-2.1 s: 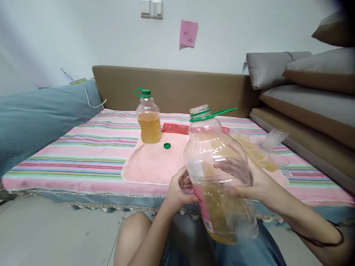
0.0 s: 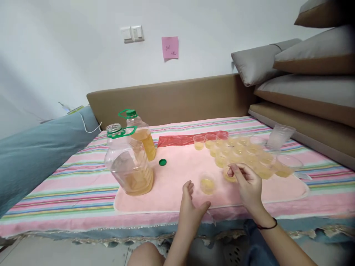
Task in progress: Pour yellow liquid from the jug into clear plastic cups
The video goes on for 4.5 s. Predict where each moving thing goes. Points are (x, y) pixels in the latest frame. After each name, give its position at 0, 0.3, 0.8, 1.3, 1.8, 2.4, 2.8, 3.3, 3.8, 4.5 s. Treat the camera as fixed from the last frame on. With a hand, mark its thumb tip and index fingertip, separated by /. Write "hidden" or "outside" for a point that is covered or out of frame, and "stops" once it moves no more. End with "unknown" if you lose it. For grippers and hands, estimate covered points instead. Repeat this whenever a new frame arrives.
clear plastic cup: (207, 185) (207, 185) (207, 181) (201, 171) (200, 153) (202, 151) stops
left hand: (207, 204)/(192, 183) (212, 193)/(193, 173) (213, 187)/(194, 168) (207, 170)/(190, 158) (205, 152)/(192, 142) (206, 150)/(194, 141) (207, 151)/(194, 142) (206, 151)/(194, 141) (206, 153)/(192, 142) (198, 174)/(206, 182)
right hand: (232, 166)/(229, 170) (233, 180)/(226, 185) (235, 195)/(227, 189) (221, 184)/(216, 174) (208, 186)/(204, 174) (208, 189)/(203, 174) (208, 190)/(203, 174) (207, 190)/(203, 174) (208, 186)/(204, 173) (221, 189)/(208, 182)

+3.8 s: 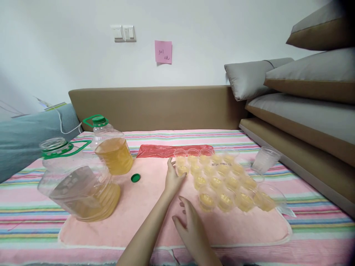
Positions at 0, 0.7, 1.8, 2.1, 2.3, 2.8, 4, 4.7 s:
clear plastic cup: hidden hidden (265, 154) (265, 155) (266, 154) (256, 131) (179, 209) hidden
left hand: (185, 173)/(172, 158) (165, 206)/(176, 215) unknown
right hand: (179, 217)/(179, 198) (191, 228)/(175, 218) (270, 145)/(273, 142) (270, 144)/(273, 141) (273, 142)/(276, 139) (251, 136)/(268, 102) (176, 217)/(181, 183) (88, 210)/(101, 179)

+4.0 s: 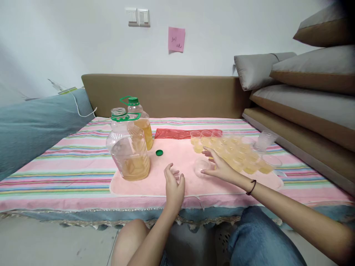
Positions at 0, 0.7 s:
left hand: (180, 174)/(173, 165) (114, 167)/(101, 163)
right hand: (202, 171)/(203, 149) (143, 161)/(146, 142)

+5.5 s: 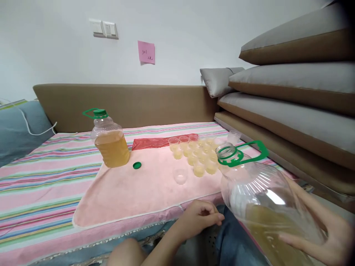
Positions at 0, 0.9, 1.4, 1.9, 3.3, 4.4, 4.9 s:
uncapped clear jug with green handle: hidden (249, 211) (245, 208) (243, 206) (239, 199) stops
left hand: (227, 221)/(219, 228) (224, 212)/(225, 198) (205, 194)/(219, 187) (202, 192)/(224, 190) (202, 189)/(225, 185) (202, 188)/(226, 185) unknown

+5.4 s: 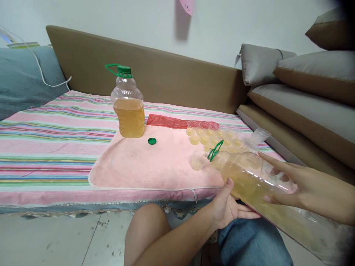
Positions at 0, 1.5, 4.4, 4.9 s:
uncapped clear jug with green handle: (271, 197) (271, 197) (164, 124) (125, 131)
left hand: (229, 179)/(249, 181) (229, 179)/(250, 181) (228, 232)/(225, 229) unknown
right hand: (261, 190)/(257, 152) (262, 192)/(258, 152) (165, 132)/(177, 111) (124, 145)/(138, 121)

